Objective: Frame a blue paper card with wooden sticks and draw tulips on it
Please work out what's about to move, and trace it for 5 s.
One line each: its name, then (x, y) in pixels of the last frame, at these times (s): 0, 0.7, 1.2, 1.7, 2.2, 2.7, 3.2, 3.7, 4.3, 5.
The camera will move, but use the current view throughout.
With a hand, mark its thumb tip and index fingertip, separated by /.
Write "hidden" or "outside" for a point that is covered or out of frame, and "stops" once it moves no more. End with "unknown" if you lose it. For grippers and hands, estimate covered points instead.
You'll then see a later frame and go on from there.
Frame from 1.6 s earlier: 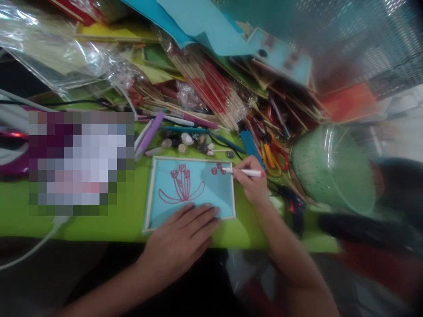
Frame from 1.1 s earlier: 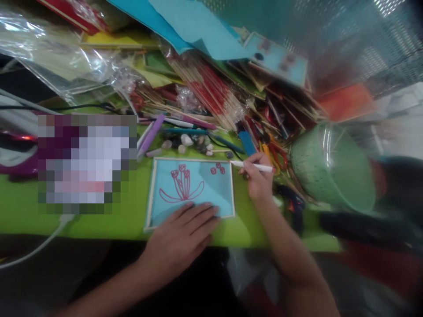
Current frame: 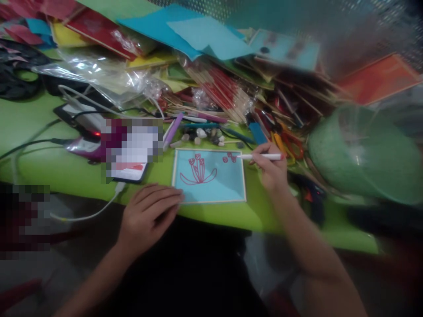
white marker with red end: (262, 157) (250, 161) (249, 161) (251, 163) (254, 164) (250, 161) (248, 162) (251, 164) (256, 159) (255, 157)
right hand: (253, 154)/(254, 155) (238, 160)/(244, 162) (238, 161)/(243, 163) (241, 162)/(245, 164) (243, 164)/(248, 166) (237, 159)/(243, 162) (236, 160)/(242, 163) (241, 163)/(246, 166) (245, 159)/(248, 159) (244, 155)/(249, 157)

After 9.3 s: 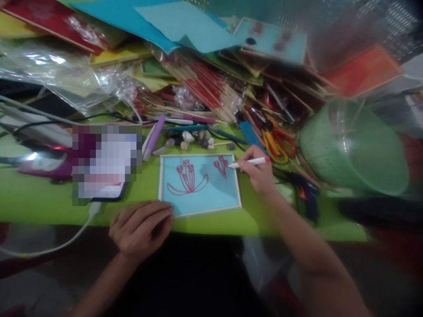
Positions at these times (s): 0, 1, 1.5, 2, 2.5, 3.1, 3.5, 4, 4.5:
right hand: (238, 160)/(244, 163) (237, 165)/(241, 168) (239, 161)/(245, 165) (239, 160)/(244, 163) (238, 163)/(243, 166) (238, 163)/(242, 165) (232, 167)/(239, 168) stops

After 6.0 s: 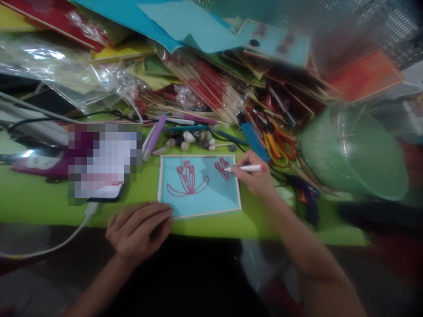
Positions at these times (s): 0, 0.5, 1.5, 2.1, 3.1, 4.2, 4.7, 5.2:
white marker with red end: (246, 168) (246, 168) (257, 160) (248, 173) (247, 173) (236, 171) stops
right hand: (232, 168)/(239, 170) (232, 168)/(239, 170) (250, 157)/(245, 157) (235, 175)/(243, 175) (234, 177)/(240, 176) (220, 175)/(228, 173) stops

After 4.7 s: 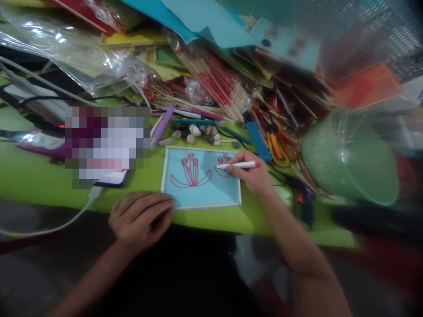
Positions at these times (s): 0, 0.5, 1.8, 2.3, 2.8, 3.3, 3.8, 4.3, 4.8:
white marker with red end: (239, 165) (242, 165) (251, 168) (255, 165) (254, 166) (258, 164) (258, 164) stops
right hand: (223, 167)/(231, 166) (225, 167)/(234, 167) (238, 170)/(245, 170) (242, 166)/(249, 167) (241, 168)/(247, 169) (245, 164)/(252, 167) (245, 162)/(252, 167) (244, 162)/(250, 168) (241, 165)/(248, 169)

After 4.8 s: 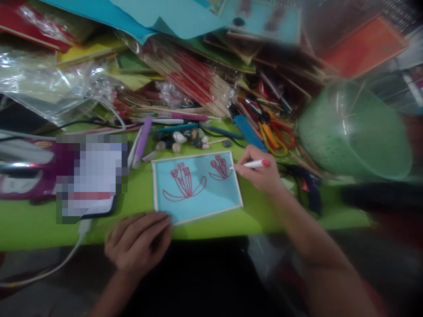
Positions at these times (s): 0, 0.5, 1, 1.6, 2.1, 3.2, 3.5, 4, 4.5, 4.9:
white marker with red end: (252, 165) (250, 168) (250, 169) (267, 153) (271, 162) (257, 191) (258, 191) (273, 194) (278, 185) (283, 177)
left hand: (165, 219)/(170, 221) (166, 219)/(170, 220) (166, 218)/(170, 220) (168, 216)/(171, 217) (165, 226)/(170, 220) (159, 250)/(172, 243) (158, 245)/(170, 242) (166, 228)/(176, 226) (189, 164)/(194, 159) (204, 146)/(204, 151)
right hand: (235, 165)/(242, 169) (234, 170)/(242, 172) (236, 169)/(243, 172) (255, 154)/(251, 149) (259, 166)/(255, 154) (248, 188)/(249, 178) (250, 191)/(251, 178) (264, 199)/(266, 182) unknown

